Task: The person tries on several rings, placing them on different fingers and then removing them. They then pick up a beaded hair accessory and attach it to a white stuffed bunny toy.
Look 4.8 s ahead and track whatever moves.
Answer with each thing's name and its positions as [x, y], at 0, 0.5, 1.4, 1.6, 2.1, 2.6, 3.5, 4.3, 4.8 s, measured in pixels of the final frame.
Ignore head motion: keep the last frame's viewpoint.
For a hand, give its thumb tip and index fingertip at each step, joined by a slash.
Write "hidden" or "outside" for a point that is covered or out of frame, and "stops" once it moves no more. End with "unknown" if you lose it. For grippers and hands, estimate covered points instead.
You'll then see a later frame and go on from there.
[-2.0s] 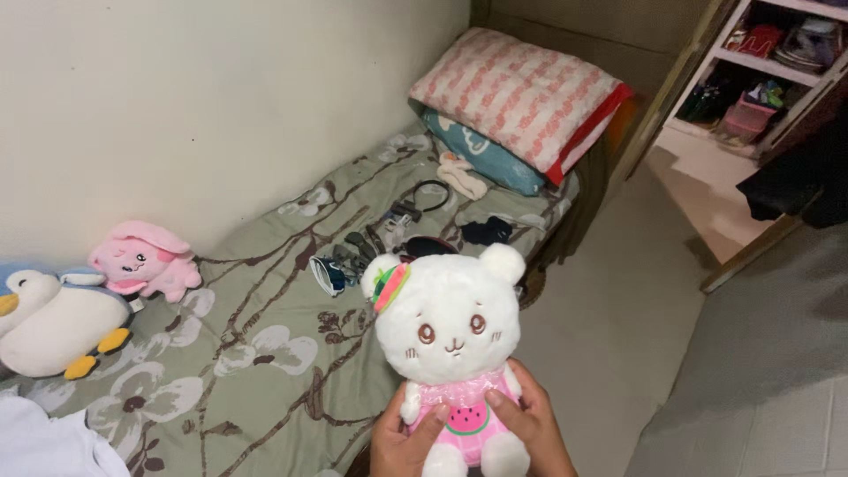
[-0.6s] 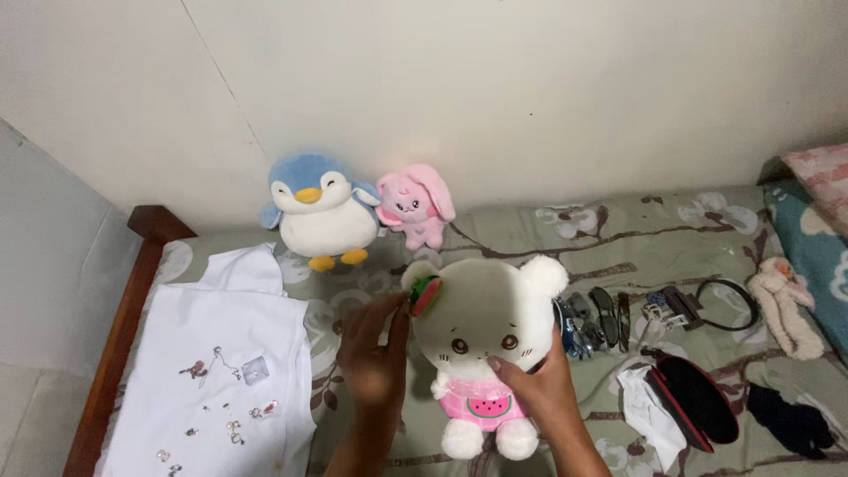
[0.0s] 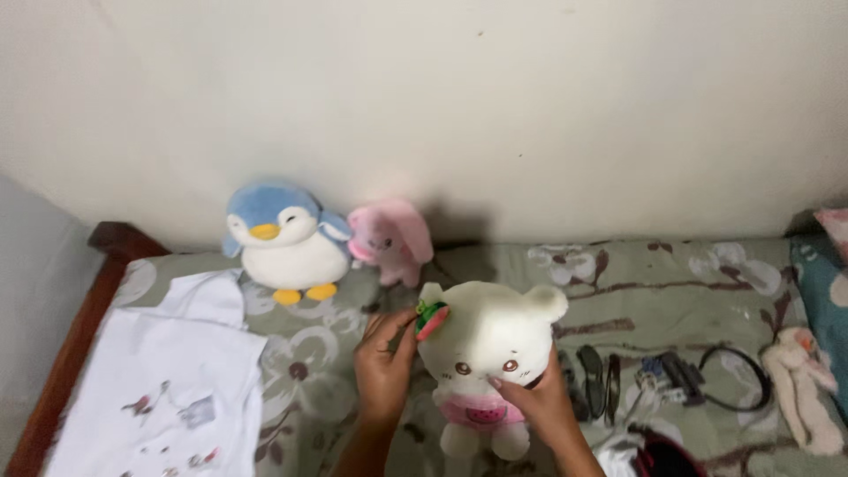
white plush toy with pink watermelon dress: [488, 366] [477, 247] [470, 211] [470, 209] [477, 184] stops
left hand: [415, 326]/[415, 311] [429, 230]/[430, 221] [430, 208]/[431, 202] [431, 203]/[432, 197] [427, 202]/[428, 198] [430, 203]/[428, 198] [433, 203]/[435, 200] stops
right hand: [495, 381]/[521, 330] [482, 276]/[503, 244] [474, 242]/[483, 227] [477, 241]/[484, 228] [485, 229]/[491, 225] [438, 191]/[443, 180] [442, 197]/[448, 195] [438, 202]/[444, 195] [436, 207]/[449, 199]

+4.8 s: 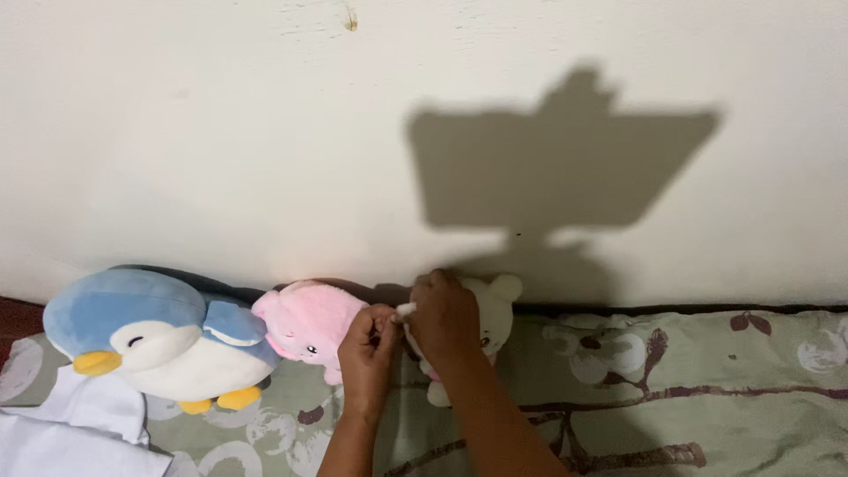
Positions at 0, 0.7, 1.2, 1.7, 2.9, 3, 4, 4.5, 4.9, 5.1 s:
white plush toy with pink watermelon dress: [457, 334] [457, 334] [449, 327] [444, 328] [459, 351] stops
left hand: [395, 320]/[398, 317] [395, 311]/[393, 310] [487, 308]/[482, 298] [475, 303]/[471, 294] [471, 305]/[468, 298] [469, 313]/[466, 308] unknown
right hand: [401, 317]/[421, 304] [513, 311]/[513, 301] [488, 306]/[488, 297] [490, 308]/[496, 295] [555, 312]/[556, 308] [557, 322]/[555, 318] unknown

